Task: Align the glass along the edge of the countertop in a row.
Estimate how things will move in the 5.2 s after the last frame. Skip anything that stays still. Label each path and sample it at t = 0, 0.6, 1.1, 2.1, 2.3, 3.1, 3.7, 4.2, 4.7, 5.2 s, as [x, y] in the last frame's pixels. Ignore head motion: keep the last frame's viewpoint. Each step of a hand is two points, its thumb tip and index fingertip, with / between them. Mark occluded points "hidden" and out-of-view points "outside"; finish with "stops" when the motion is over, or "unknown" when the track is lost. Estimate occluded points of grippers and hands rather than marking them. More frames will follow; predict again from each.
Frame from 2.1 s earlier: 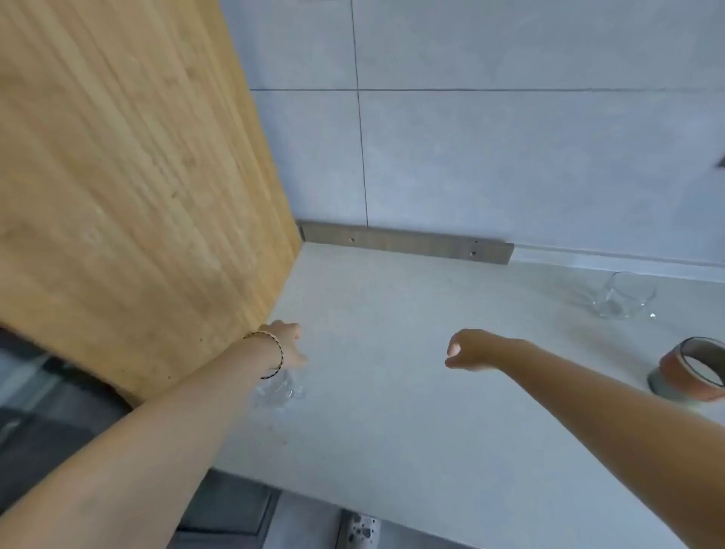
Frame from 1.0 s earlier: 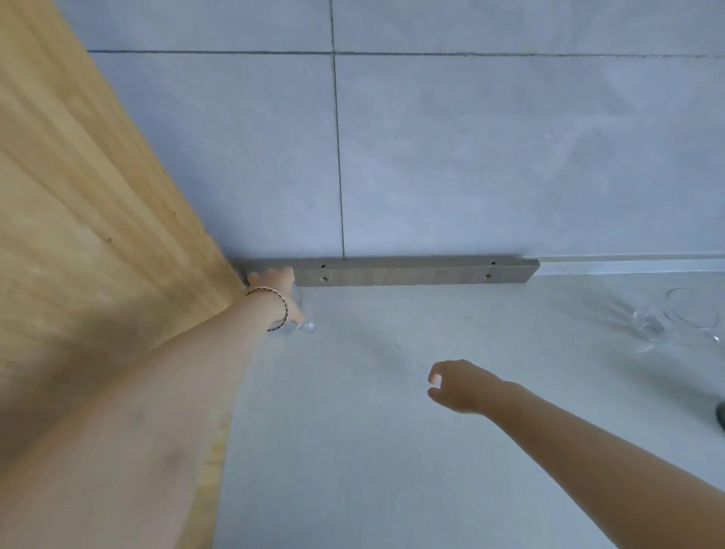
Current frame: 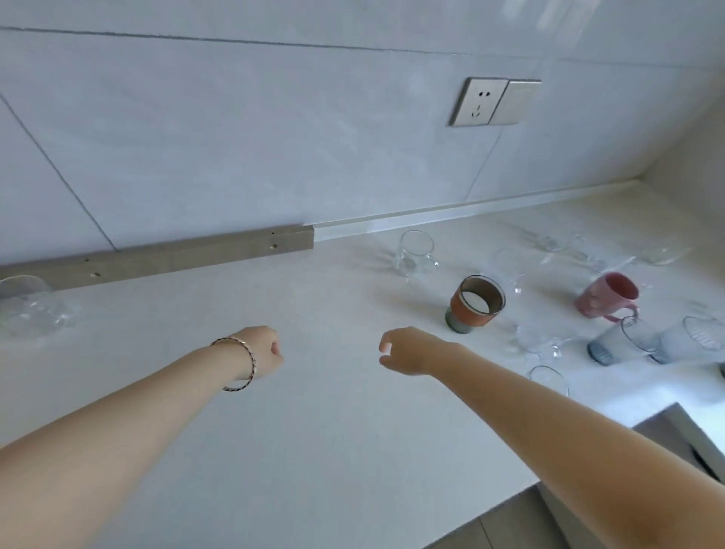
small glass with red print: [544, 385] [533, 393] [334, 355] [111, 287] stops
smoky glass with orange sleeve: [475, 303] [475, 303] [475, 303] [475, 303] [475, 303] [466, 304] [400, 318] [202, 298] [189, 273] [195, 273]
left hand: [272, 351]/[274, 356] [356, 371]/[363, 373] [161, 410]/[166, 413] [67, 388]/[52, 388] [130, 384]/[122, 380] [374, 354]/[377, 359] [267, 383]/[271, 386] [94, 405]/[86, 399] [95, 389]/[83, 384] [221, 364]/[222, 365]
right hand: [381, 353]/[379, 344] [531, 404]/[515, 371] [336, 370]/[325, 336] [137, 318]/[144, 280] [243, 345]/[246, 331] [469, 304]/[473, 277] [399, 337]/[393, 287] [183, 316]/[194, 267] [170, 287]/[191, 242] [342, 306]/[343, 290]

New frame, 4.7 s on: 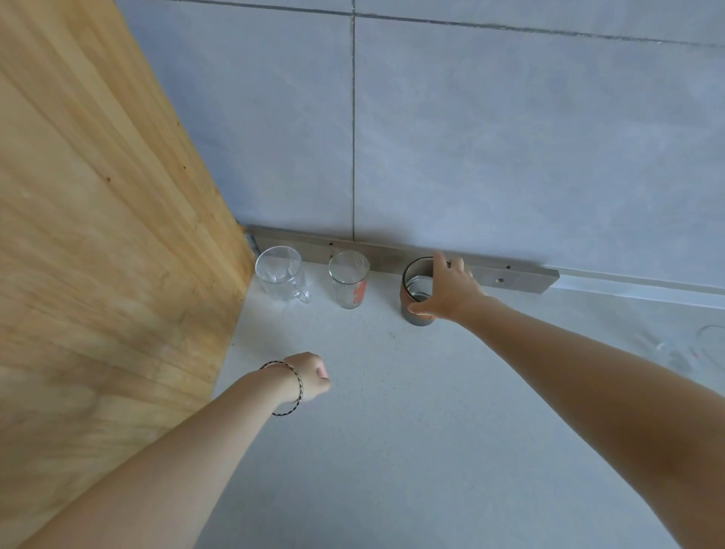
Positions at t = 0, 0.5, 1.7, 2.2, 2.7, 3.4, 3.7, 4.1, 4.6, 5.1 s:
clear glass mug: [697, 351] [697, 351] [667, 354] [517, 302] [523, 312] stops
clear glass mug: outside outside outside outside outside outside outside outside [612, 321] [616, 319]
left hand: [320, 380]/[318, 379] [450, 423]/[441, 417] [571, 463]/[552, 457] [441, 419]/[432, 415] [468, 423]/[458, 417] outside outside [667, 505]/[639, 496] [536, 423]/[528, 427] [552, 422]/[571, 433]
right hand: [407, 305]/[434, 259] [606, 410]/[600, 381] [684, 381]/[681, 397] [528, 324]/[511, 335] [555, 386]/[544, 377] outside outside outside [610, 334]/[625, 299] [661, 375]/[669, 337]

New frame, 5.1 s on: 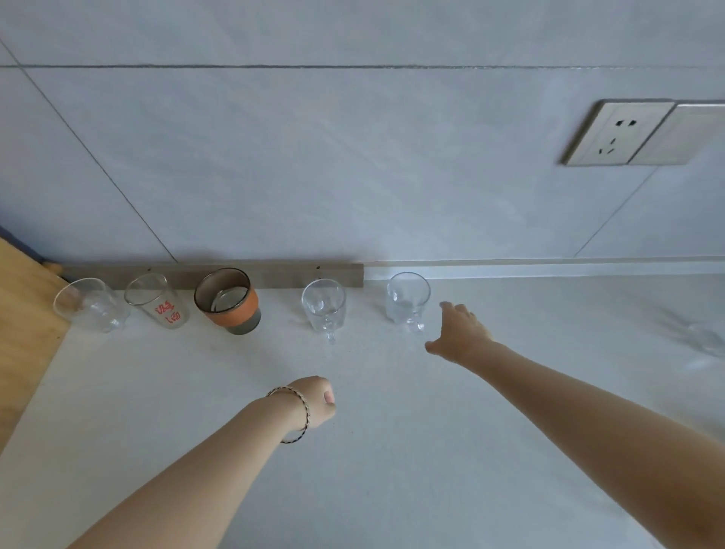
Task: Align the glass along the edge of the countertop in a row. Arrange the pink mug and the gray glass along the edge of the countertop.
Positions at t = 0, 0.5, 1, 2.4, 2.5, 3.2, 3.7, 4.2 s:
clear glass mug: [658, 489] [658, 487] [628, 481] [48, 378] [45, 380] [47, 387] stops
left hand: [325, 402]/[329, 408] [458, 485]/[452, 482] outside [15, 494]/outside [20, 489]/[12, 499] [223, 436]/[214, 440] [526, 465]/[531, 474] [575, 469]/[560, 467]
right hand: [428, 342]/[442, 307] [675, 517]/[679, 449] [645, 525]/[653, 458] [13, 411]/[54, 352] [7, 413]/[54, 350] [348, 434]/[361, 414] [717, 478]/[700, 446] outside

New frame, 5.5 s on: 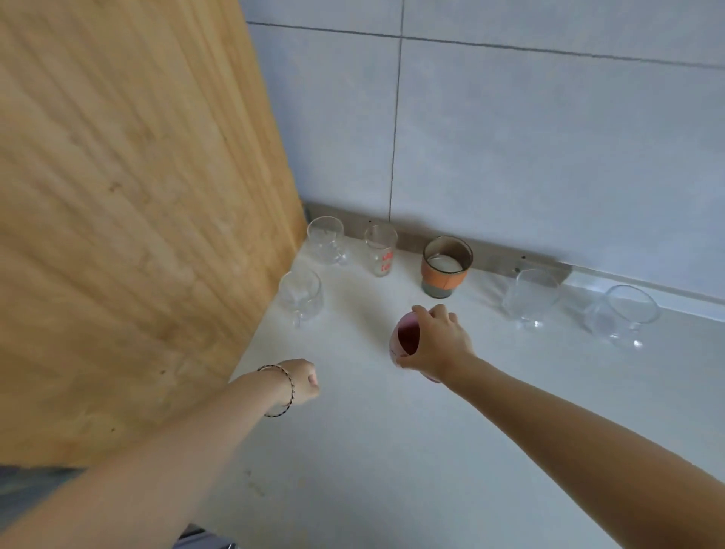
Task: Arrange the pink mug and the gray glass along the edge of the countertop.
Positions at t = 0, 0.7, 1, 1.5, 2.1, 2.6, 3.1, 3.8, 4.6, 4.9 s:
pink mug: [410, 340] [364, 304] stops
ribbed gray glass: outside outside outside outside outside [711, 511] [456, 330] [430, 327] stops
left hand: [306, 384]/[309, 385] [322, 381]/[321, 384] [434, 399]/[434, 405] [706, 539]/outside outside [503, 477]/[500, 482] [353, 397]/[353, 399] [386, 403]/[386, 408] outside outside
right hand: [396, 357]/[413, 308] [384, 349]/[413, 307] [559, 448]/[562, 429] outside outside [716, 535]/[711, 463] [449, 344]/[466, 298] [469, 395]/[482, 366] outside outside

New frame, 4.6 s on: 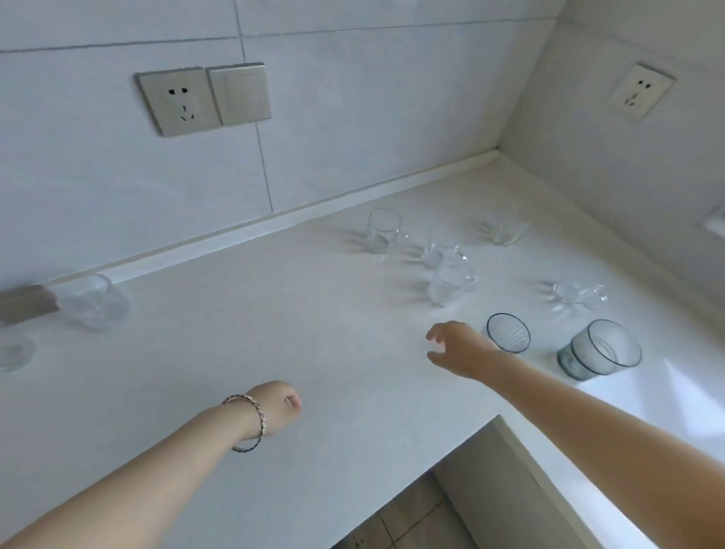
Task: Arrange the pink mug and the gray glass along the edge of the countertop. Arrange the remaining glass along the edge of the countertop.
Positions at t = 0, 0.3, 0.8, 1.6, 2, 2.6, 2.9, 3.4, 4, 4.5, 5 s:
ribbed gray glass: [504, 336] [496, 340] [391, 334] outside outside stops
clear glass mug: [451, 281] [451, 281] [451, 281] [451, 281] [451, 281] [451, 281] [451, 281] [447, 280] [364, 316] [154, 375] [86, 377]
left hand: [298, 401]/[301, 408] [325, 389]/[326, 395] [217, 424]/[226, 430] outside outside [103, 433]/[106, 439] [272, 362]/[274, 367] [333, 333]/[335, 338] [253, 385]/[259, 389] [33, 499]/[42, 504] outside
right hand: [429, 352]/[428, 337] [485, 347]/[509, 314] [387, 351]/[390, 304] outside outside [261, 372]/[269, 363] [397, 312]/[398, 301] [434, 278]/[463, 257] [356, 329]/[360, 291] [127, 404]/[145, 343] [55, 405]/[77, 342]

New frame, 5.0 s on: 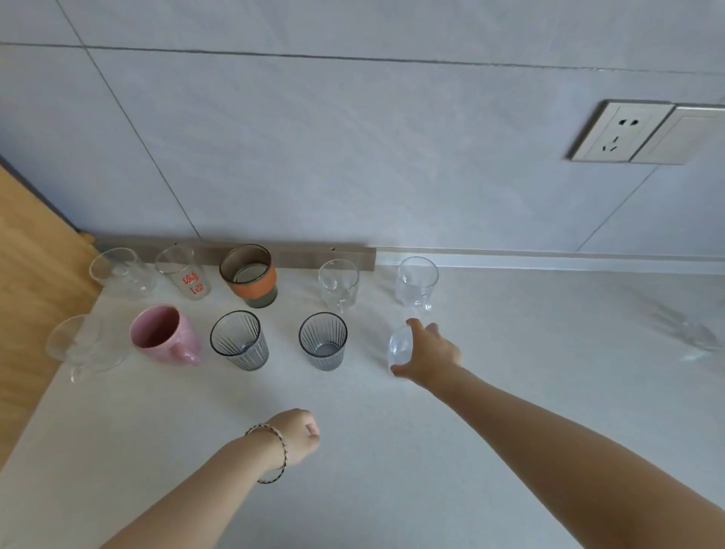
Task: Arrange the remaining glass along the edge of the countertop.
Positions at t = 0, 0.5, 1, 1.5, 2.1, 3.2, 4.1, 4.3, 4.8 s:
large gray-green tumbler: outside outside outside outside outside [209, 465] outside outside hidden
left hand: [313, 430]/[318, 436] [426, 430]/[430, 439] outside outside [652, 524]/outside outside outside [67, 510]/[43, 523] [426, 514]/[426, 537]
right hand: [391, 367]/[409, 318] [542, 450]/[537, 427] outside outside outside [180, 515]/[208, 413] outside/[65, 408] [152, 475]/[188, 442] outside

